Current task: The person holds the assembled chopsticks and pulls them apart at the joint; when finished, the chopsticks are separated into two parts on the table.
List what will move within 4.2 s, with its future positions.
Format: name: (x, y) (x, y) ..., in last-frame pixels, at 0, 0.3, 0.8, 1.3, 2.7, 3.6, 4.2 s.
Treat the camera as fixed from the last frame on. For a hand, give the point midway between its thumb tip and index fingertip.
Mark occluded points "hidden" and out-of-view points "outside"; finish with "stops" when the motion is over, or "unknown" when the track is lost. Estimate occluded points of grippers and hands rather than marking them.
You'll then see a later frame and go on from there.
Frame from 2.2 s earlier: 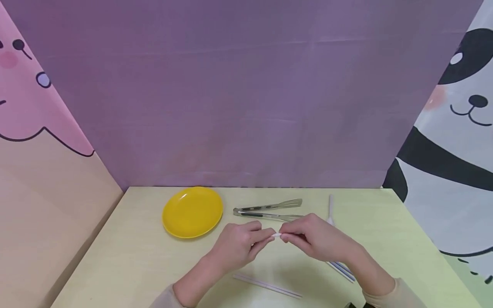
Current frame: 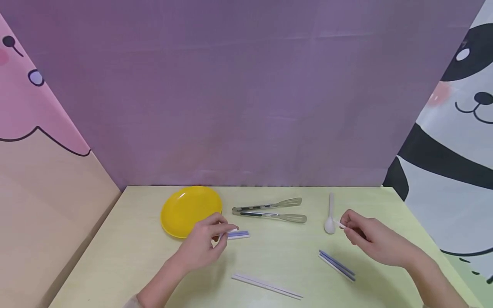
pale pink chopstick handle half: (225, 233) (228, 232) (233, 237) (233, 243) (237, 240) (237, 240) hidden
pale pink chopstick tip half: (350, 230) (348, 240) (341, 249) (337, 264) hidden (332, 270) hidden
pale pink chopstick handle half: (249, 278) (249, 278) (249, 278) (249, 278) (249, 278) (252, 277) (251, 253)
pale pink chopstick tip half: (283, 290) (283, 290) (283, 290) (283, 290) (283, 290) (283, 285) (283, 255)
left hand: (242, 229) (245, 228) (249, 232) (248, 238) (256, 247) (265, 271) (269, 254)
right hand: (348, 229) (344, 236) (340, 244) (335, 257) (312, 267) (291, 280) (289, 253)

